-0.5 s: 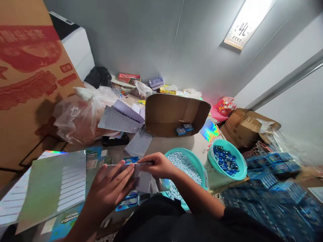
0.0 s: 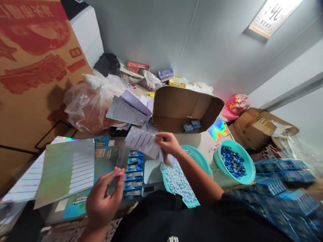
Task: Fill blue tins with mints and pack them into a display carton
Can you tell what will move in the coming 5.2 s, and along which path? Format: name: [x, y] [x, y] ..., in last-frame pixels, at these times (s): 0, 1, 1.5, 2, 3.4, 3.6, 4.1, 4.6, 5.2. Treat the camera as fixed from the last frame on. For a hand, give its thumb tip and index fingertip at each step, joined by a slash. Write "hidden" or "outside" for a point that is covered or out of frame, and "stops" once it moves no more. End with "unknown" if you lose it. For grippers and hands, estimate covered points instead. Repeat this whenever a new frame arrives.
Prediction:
white sticker backing sheet: [145, 144] [160, 138] [160, 138] [152, 142] [118, 188] [117, 179] [94, 183] [88, 174] [148, 131]
small shiny sticker strip: [122, 161] [139, 165] [136, 167] hidden hidden hidden hidden hidden hidden
left hand: [123, 178]/[123, 170] [137, 163]/[135, 164] [132, 164]/[127, 159] [95, 198]/[95, 197] [113, 185]/[124, 173] [105, 176]/[116, 165] [118, 177]/[120, 168] [125, 179]/[128, 171] [130, 159]/[128, 158]
right hand: [154, 139]/[152, 137] [142, 165]/[145, 160] [145, 167]/[145, 159] [158, 136]/[154, 135] [135, 177]/[132, 177] [140, 171]/[139, 174] [138, 173]/[135, 175] [144, 170]/[142, 173] [153, 142]/[154, 135]

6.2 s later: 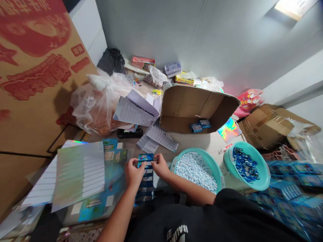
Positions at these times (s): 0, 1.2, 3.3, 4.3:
white sticker backing sheet: [163, 138] [163, 138] [109, 228] [167, 138]
left hand: [145, 161]/[140, 160] [140, 166]/[135, 162] [141, 220]/[143, 207] [137, 173]/[133, 171]
right hand: [152, 162]/[154, 158] [160, 149]/[160, 148] [138, 241]/[132, 229] [176, 138]/[176, 134]

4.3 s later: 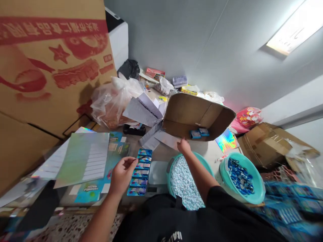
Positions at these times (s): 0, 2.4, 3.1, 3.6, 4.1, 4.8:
clear plastic sleeve: hidden [116, 166] hidden hidden [241, 198] [204, 196]
left hand: [138, 160]/[134, 159] [114, 163]/[112, 164] [113, 146]/[110, 148] unknown
right hand: [176, 138]/[176, 136] [171, 161]/[172, 158] [192, 161]/[193, 163] [199, 180]/[191, 168] [265, 209]/[255, 195] [222, 192]/[217, 184]

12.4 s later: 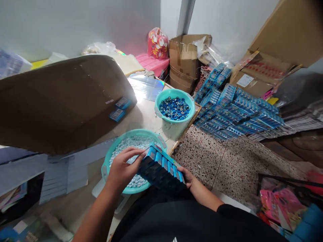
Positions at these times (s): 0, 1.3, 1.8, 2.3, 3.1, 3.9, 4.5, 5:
display pack of blue tins: [161, 172] [137, 172] [136, 195] [123, 192] [128, 188] [134, 179] [132, 176] [134, 174]
clear plastic sleeve: [158, 164] [130, 145] [124, 155] [114, 156] [123, 176] [130, 172] [128, 170] [130, 168]
left hand: [146, 155]/[147, 153] [101, 150]/[99, 144] [125, 176]/[132, 182] [87, 170]/[98, 152] [108, 179]/[114, 168] [119, 177]/[120, 169] [120, 192]/[114, 178] [119, 182]/[120, 175]
right hand: [177, 169]/[168, 171] [162, 184]/[152, 178] unknown

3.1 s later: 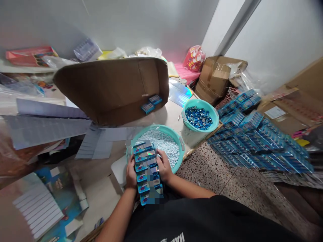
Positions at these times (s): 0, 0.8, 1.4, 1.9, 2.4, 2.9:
display pack of blue tins: [148, 173] [153, 168] [151, 164] [153, 164] stops
clear plastic sleeve: [146, 161] [151, 160] [150, 158] [151, 157] stops
left hand: [136, 158]/[140, 151] [142, 160]/[142, 154] [140, 174]/[135, 160] [141, 165]/[141, 160] [142, 165]/[142, 157] [142, 175]/[145, 169]
right hand: [157, 158]/[156, 150] [157, 154]/[154, 148] [162, 170]/[159, 156] [158, 158]/[155, 146] [158, 151]/[154, 146] unknown

